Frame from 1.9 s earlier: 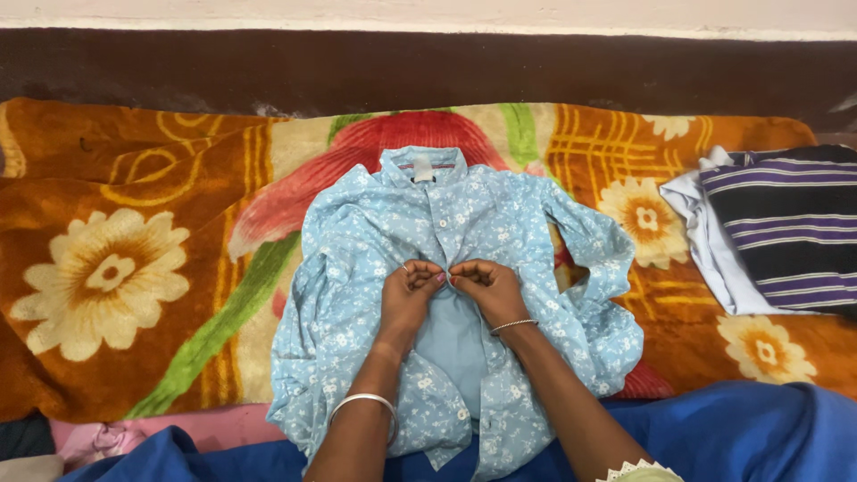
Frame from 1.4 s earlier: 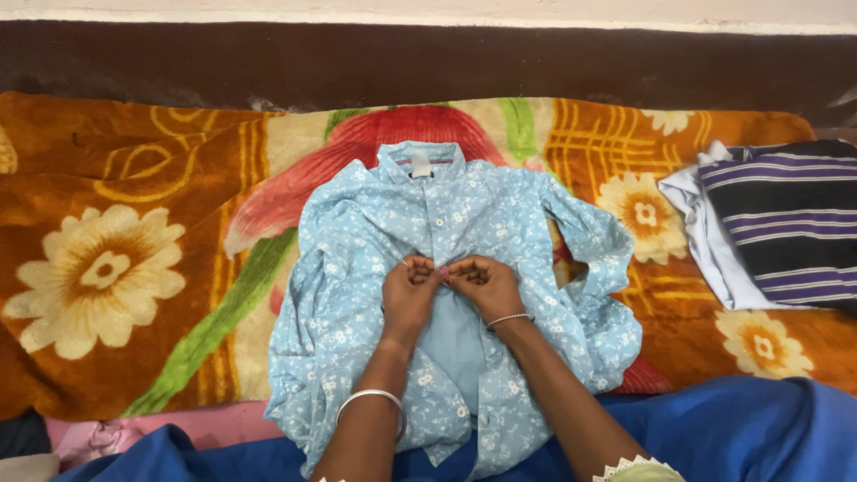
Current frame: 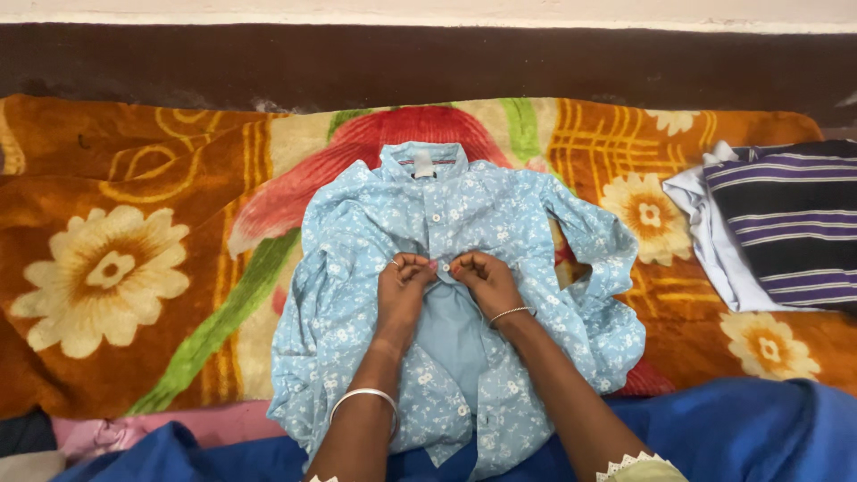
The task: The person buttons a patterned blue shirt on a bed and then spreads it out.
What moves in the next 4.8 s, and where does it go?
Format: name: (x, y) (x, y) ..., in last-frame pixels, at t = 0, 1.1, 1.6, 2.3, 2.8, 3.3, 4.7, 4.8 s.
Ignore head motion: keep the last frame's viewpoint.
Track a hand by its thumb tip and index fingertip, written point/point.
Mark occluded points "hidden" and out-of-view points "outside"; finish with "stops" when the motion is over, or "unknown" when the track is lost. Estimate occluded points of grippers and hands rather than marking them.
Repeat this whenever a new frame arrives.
left hand: (435, 266)/(429, 263) (425, 310)/(425, 307) (459, 305)/(454, 305) (457, 300)/(457, 299) (454, 298)/(455, 298) (462, 300)/(460, 303) (448, 299)/(434, 298) (450, 299)/(434, 298)
right hand: (455, 272)/(451, 269) (489, 306)/(483, 298) (474, 307)/(473, 298) (468, 304)/(468, 298) (483, 291)/(469, 298) (464, 307)/(465, 301) stops

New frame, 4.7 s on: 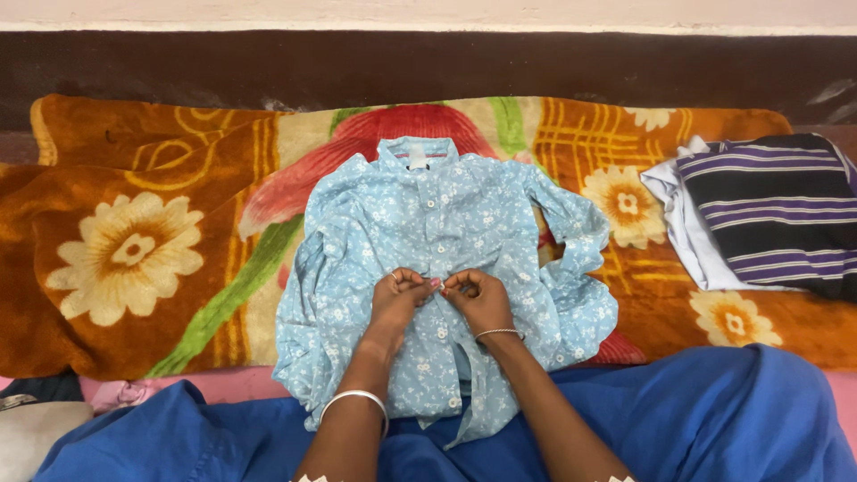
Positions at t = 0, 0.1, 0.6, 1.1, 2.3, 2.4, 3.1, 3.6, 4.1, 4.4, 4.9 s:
light blue floral shirt: (441, 278) (440, 279) (438, 278) (441, 285) (441, 249) stops
left hand: (436, 283)/(423, 282) (437, 283)/(423, 282) (427, 272)/(424, 270) (385, 257)/(371, 240) (432, 258)/(428, 253) (436, 260)/(430, 258) stops
right hand: (444, 293)/(448, 287) (445, 291)/(447, 285) (451, 285)/(446, 286) (494, 255)/(518, 228) (450, 270)/(459, 267) (448, 264)/(462, 259) (451, 259)/(450, 251) (448, 266)/(447, 255) stops

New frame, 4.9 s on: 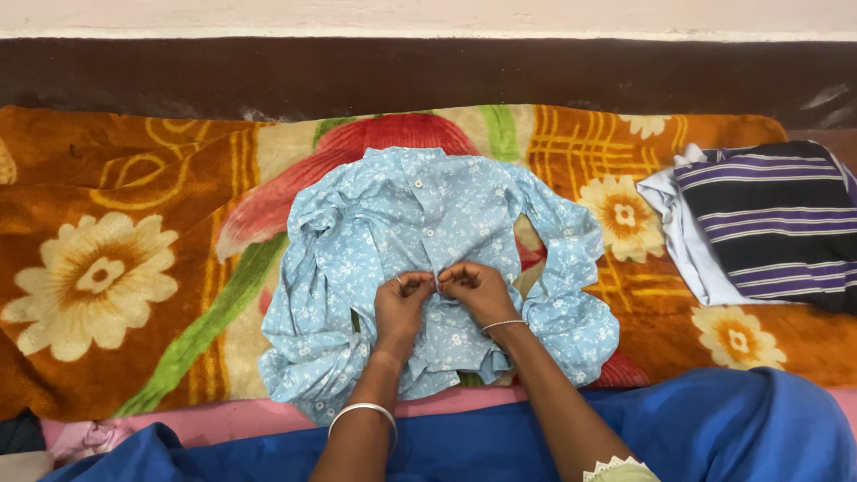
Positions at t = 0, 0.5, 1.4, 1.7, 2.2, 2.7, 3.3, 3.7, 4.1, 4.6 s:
left hand: (431, 282)/(432, 278) (436, 281)/(428, 275) (422, 311)/(430, 300) (421, 324)/(429, 297) (443, 335)/(445, 320) (441, 330)/(440, 319) (443, 327)/(446, 318) (442, 329)/(439, 318) (443, 325)/(434, 313) (440, 324)/(432, 312)
right hand: (445, 285)/(440, 279) (438, 288)/(440, 279) (433, 312)/(459, 318) (435, 326)/(467, 336) (458, 329)/(471, 330) (451, 332)/(461, 324) (461, 319)/(459, 319) (457, 322)/(459, 314) (458, 320)/(451, 315) (462, 318)/(452, 314)

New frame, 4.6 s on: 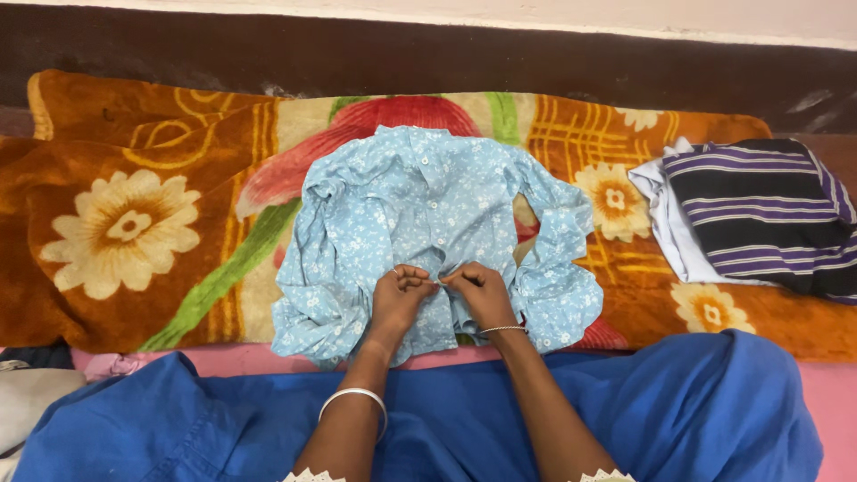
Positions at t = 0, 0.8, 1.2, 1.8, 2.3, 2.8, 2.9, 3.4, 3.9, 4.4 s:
light blue floral shirt: (434, 245) (434, 245) (434, 245) (436, 244) (435, 247) (434, 239) (435, 243) (434, 265) (432, 265) (429, 275)
left hand: (434, 287)/(428, 277) (436, 284)/(427, 279) (429, 280)/(423, 274) (429, 281)/(424, 274) (402, 241)/(399, 230) (397, 246)/(399, 218) (389, 243)/(391, 234) (402, 299)/(372, 293) (392, 249)/(379, 215) (368, 264)/(363, 247)
right hand: (455, 283)/(446, 280) (433, 291)/(439, 288) (434, 290)/(436, 280) (442, 282)/(438, 278) (458, 258)/(460, 242) (442, 260)/(453, 223) (456, 251)/(456, 237) (462, 310)/(488, 315) (447, 247)/(458, 208) (447, 269)/(453, 233)

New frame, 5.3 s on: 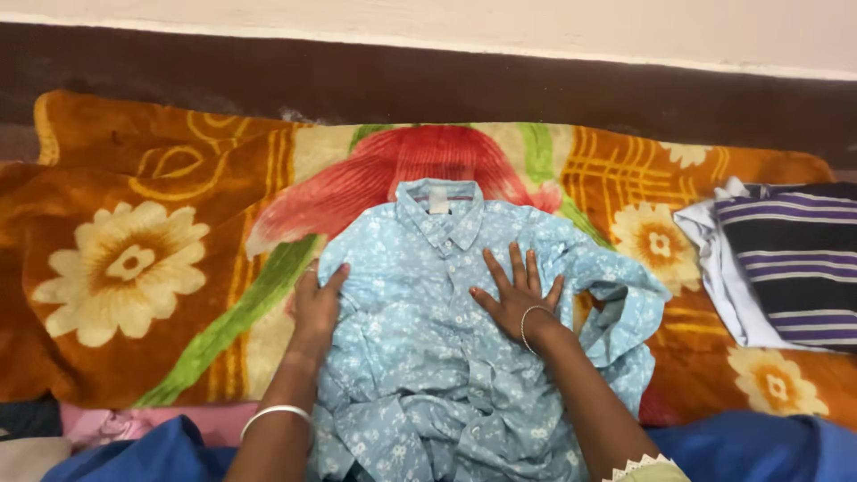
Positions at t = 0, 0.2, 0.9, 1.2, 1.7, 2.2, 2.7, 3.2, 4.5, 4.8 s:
light blue floral shirt: (458, 335) (454, 338) (507, 379) (580, 361) (691, 313) (606, 323) (569, 326) (526, 336) (467, 207) (457, 247)
left hand: (348, 273)/(332, 261) (320, 274)/(316, 261) (523, 271)/(514, 209) (506, 324)/(527, 244) (433, 117)/(437, 87) (536, 363)/(525, 309) (497, 332)/(498, 308) (477, 351)/(471, 301) (195, 70)/(179, 42) (307, 149)/(322, 165)
right hand: (473, 297)/(489, 255) (475, 301)/(487, 259) (544, 234)/(506, 193) outside/(823, 13) outside (833, 111)/(805, 103) (720, 188)/(683, 187) (568, 300)/(562, 257) (774, 87)/(732, 94) (656, 151)/(615, 149)

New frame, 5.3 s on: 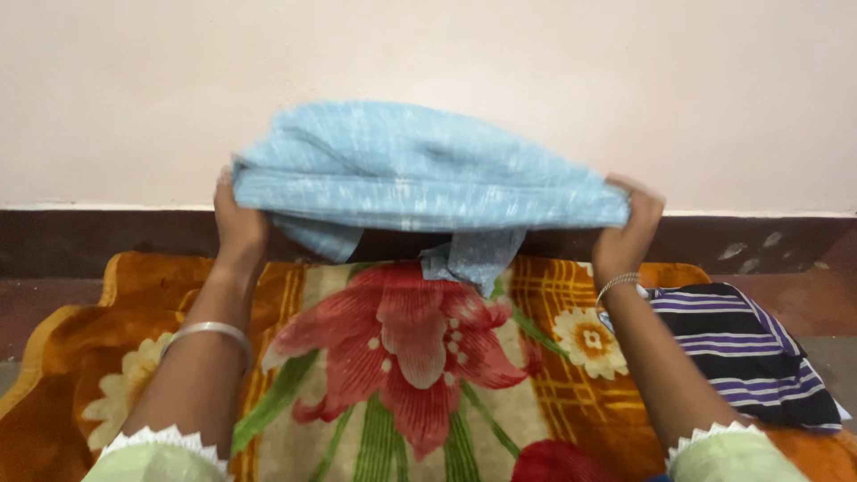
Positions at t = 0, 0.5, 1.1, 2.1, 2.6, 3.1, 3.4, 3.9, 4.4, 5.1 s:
light blue floral shirt: (422, 174) (409, 353) (402, 345) (407, 346) (406, 347) (400, 348) (403, 354) stops
left hand: (241, 172)/(257, 162) (254, 422)/(264, 412) (372, 371)/(351, 342) (382, 365)/(361, 323) (303, 388)/(306, 363) (263, 392)/(263, 375) (237, 388)/(231, 376) (219, 385)/(224, 374) (418, 395)/(394, 359) (423, 412)/(390, 359)
right hand: (619, 229)/(607, 184) (565, 408)/(552, 393) (458, 398)/(465, 361) (458, 375)/(463, 336) (456, 427)/(449, 400) (488, 399)/(476, 388) (490, 420)/(478, 409) (470, 406)/(468, 414) (509, 400)/(503, 386) (588, 345)/(602, 350)

